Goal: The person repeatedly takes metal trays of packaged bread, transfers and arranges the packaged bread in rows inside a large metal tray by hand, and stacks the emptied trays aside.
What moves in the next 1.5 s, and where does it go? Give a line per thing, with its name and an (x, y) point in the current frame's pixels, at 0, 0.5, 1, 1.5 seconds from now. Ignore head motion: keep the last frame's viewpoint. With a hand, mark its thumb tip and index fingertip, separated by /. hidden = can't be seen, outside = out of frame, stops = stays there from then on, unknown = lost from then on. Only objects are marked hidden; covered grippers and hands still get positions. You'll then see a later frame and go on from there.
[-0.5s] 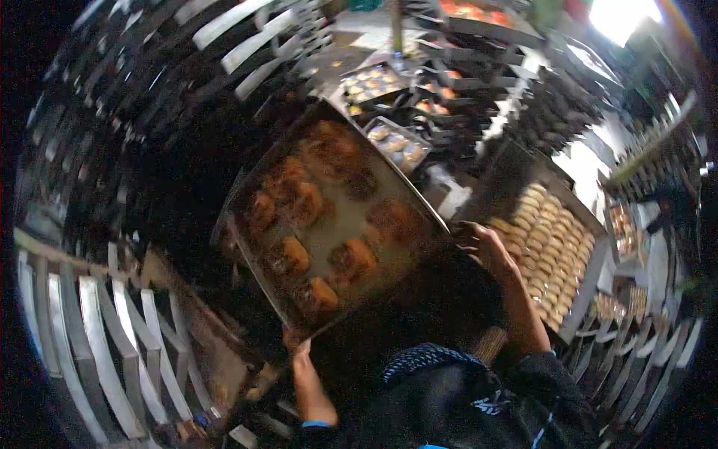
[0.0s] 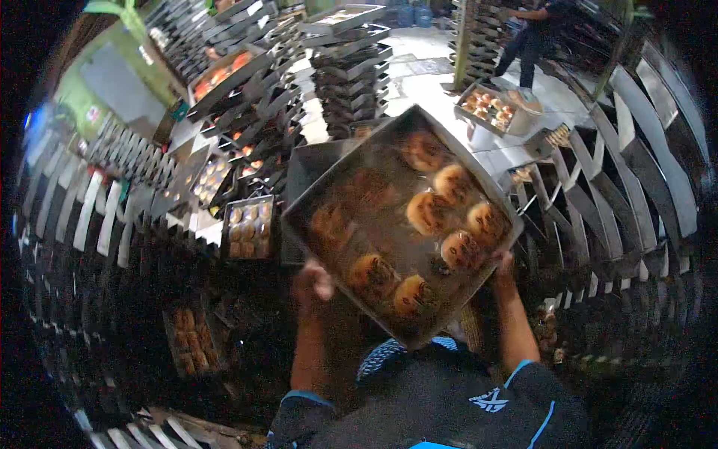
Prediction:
square metal tray of packaged buns: (404, 224) (455, 219) stops
packaged round bun with chocolate topping: (486, 222) (486, 222) (509, 209) (520, 202)
left hand: (319, 261)/(319, 260) (395, 217)/(400, 212) (459, 254)/(441, 236) (459, 246)/(444, 236)
right hand: (493, 242)/(487, 250) (487, 274)/(479, 274) (479, 261)/(498, 240) (495, 245)/(494, 244)

